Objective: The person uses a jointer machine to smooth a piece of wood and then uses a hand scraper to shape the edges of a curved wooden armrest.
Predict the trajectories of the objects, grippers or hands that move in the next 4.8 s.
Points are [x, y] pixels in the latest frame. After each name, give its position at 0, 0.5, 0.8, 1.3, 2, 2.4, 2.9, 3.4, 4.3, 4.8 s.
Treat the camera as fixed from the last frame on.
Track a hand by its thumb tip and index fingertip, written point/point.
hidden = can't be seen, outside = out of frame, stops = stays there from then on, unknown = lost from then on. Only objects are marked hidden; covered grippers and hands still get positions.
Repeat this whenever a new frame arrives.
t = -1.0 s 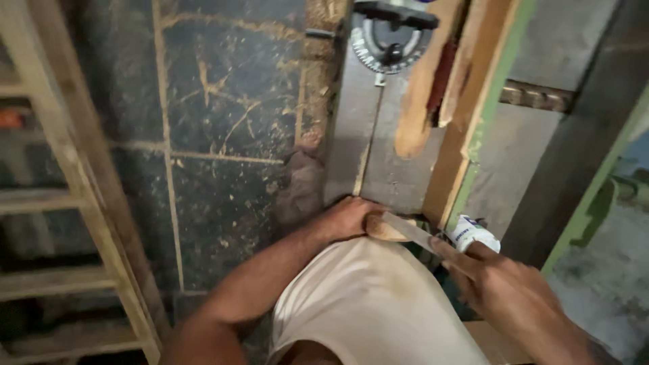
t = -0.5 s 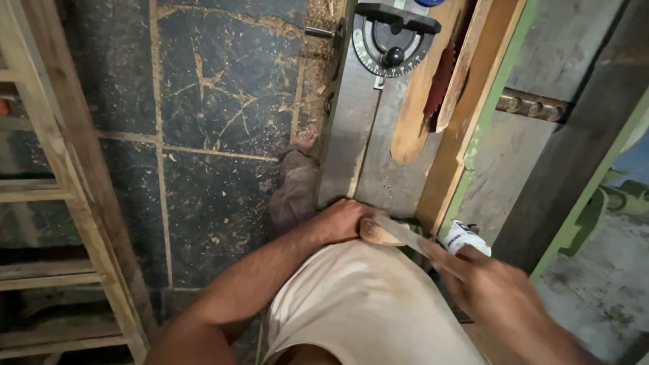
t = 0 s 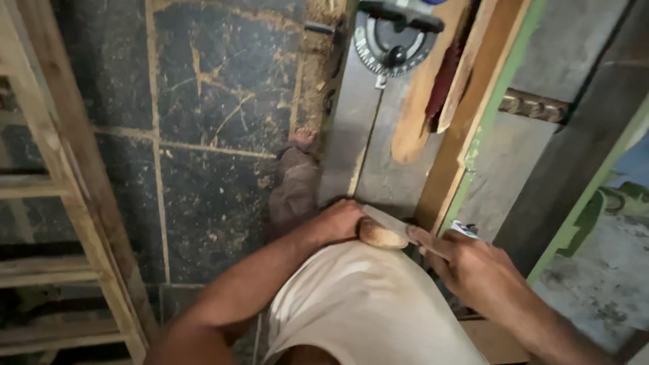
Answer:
curved wooden armrest: [381, 234] [382, 234] [383, 235] [381, 234] [377, 235] [375, 230] [382, 236] [375, 310] [180, 248] [58, 165]
flat metal hand file: [408, 232] [416, 219] [412, 226] [425, 246] [434, 242] [518, 221] [533, 159] [528, 221] hidden hidden
left hand: [369, 235]/[379, 224] [370, 234]/[381, 220] [373, 237]/[387, 220] [378, 236]/[388, 222] [373, 236]/[384, 221] [373, 237]/[386, 218] [369, 246]/[393, 221] [353, 306]/[380, 291] [134, 262]/[112, 229] [22, 205]/outside
right hand: [429, 258]/[410, 225] [427, 243]/[413, 222] [429, 245]/[413, 225] [435, 270]/[420, 241] [433, 262]/[418, 233] [491, 228]/[493, 207] [509, 176]/[530, 168] [366, 332]/[392, 310] [322, 301]/[359, 295] [154, 195]/[147, 147]

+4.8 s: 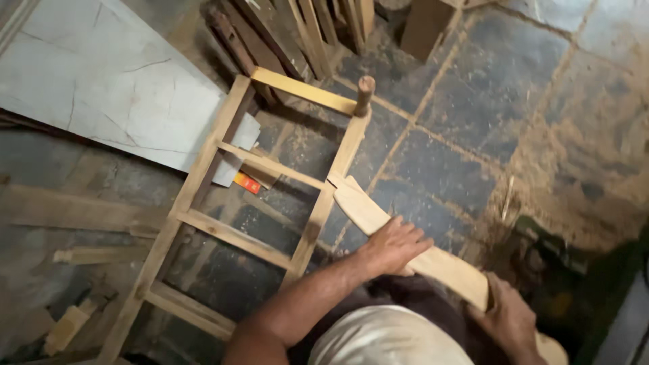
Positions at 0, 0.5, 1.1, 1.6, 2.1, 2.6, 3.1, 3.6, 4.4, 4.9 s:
curved wooden armrest: [431, 262] [433, 181] [351, 82] [302, 59] [300, 64] [297, 53] [300, 54] [300, 61] [300, 66] [304, 72]
left hand: [410, 276]/[428, 240] [373, 136]/[341, 129] [316, 71]/[316, 81] [272, 52]/[277, 61] [271, 56]/[276, 66] [266, 49]/[268, 57] [266, 51]/[267, 59] [208, 0]/[201, 0] outside [210, 9]/[208, 11]
right hand: [469, 307]/[488, 275] [486, 222]/[492, 192] [411, 110]/[419, 90] [357, 83]/[363, 58] [350, 80]/[365, 66] [349, 75]/[365, 57] [354, 72]/[364, 56] [352, 76]/[360, 57] [352, 83]/[361, 62] [369, 75]/[371, 76]

